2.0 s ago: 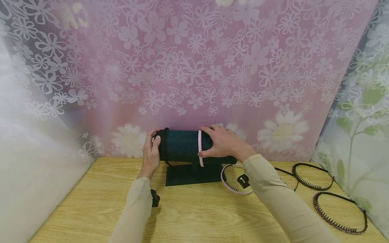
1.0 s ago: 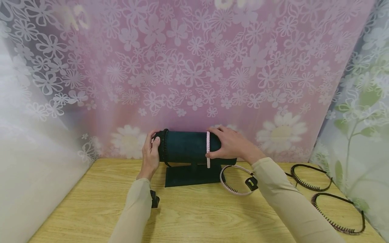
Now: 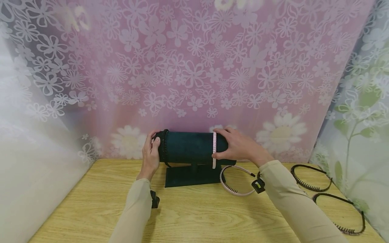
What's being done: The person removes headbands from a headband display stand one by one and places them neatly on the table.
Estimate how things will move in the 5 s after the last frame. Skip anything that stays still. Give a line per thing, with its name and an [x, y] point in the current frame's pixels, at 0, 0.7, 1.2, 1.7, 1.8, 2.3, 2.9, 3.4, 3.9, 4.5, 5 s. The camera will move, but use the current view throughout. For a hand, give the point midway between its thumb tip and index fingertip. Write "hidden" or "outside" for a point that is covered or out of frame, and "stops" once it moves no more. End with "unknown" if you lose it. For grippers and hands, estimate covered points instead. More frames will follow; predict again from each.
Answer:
pink toothed headband: [215, 148] [219, 148] [221, 149] [224, 148] [225, 148] [227, 149] [229, 148] [231, 148] [233, 148] [233, 146] [237, 146]
right hand: [217, 142] [221, 142] [223, 143] [226, 143] [227, 143] [228, 143] [230, 143] [232, 143] [234, 143] [238, 149] [241, 150]

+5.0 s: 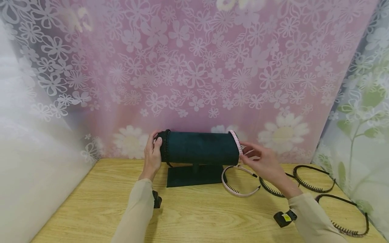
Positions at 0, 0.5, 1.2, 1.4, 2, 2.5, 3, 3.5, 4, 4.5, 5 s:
pink toothed headband: [238, 146] [247, 144] [260, 154] [264, 158] [272, 171] [279, 182] [285, 198] [288, 214] [288, 215] [292, 217] [293, 217]
right hand: [243, 150] [254, 150] [268, 165] [272, 170] [280, 180] [288, 195] [292, 214] [295, 229] [292, 231] [294, 227] [282, 198]

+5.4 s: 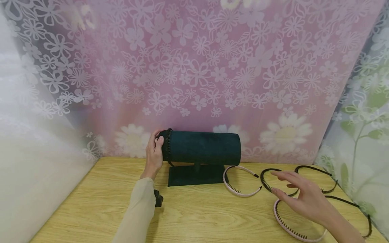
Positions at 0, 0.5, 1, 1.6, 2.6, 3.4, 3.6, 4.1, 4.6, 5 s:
right hand: [274, 181] [266, 168] [254, 157] [237, 148] [218, 142] [202, 134] [198, 134] [188, 132] [180, 132] [178, 131]

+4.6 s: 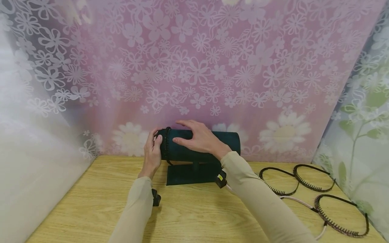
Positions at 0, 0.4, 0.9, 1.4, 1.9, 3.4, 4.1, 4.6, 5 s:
black toothed headband: [168, 144] [168, 144] [167, 144] [167, 144] [168, 143] [173, 144] [180, 145] [183, 145] [186, 145]
right hand: [179, 131] [177, 130] [173, 133] [171, 135] [171, 135] [176, 136] [183, 137] [186, 137] [190, 137]

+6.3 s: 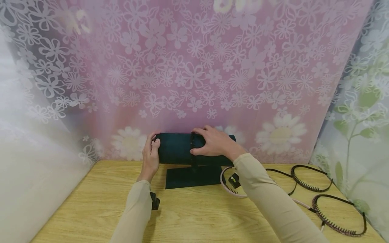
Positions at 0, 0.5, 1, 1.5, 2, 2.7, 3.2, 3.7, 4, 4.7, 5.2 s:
black toothed headband: [193, 148] [196, 149] [199, 149] [202, 149] [205, 149] [210, 149] [214, 149] [217, 149] [219, 150] [223, 150] [225, 150]
right hand: [195, 140] [198, 141] [202, 141] [205, 141] [208, 141] [213, 141] [216, 141] [220, 142] [222, 142] [226, 143] [228, 143]

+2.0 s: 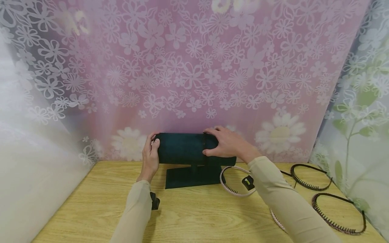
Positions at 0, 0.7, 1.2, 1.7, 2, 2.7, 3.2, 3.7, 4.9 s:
black toothed headband: [205, 149] [210, 149] [213, 149] [217, 149] [218, 150] [222, 149] [225, 150] [226, 149] [231, 149]
right hand: [208, 141] [212, 141] [216, 141] [219, 142] [222, 142] [225, 142] [227, 142] [229, 143] [233, 142]

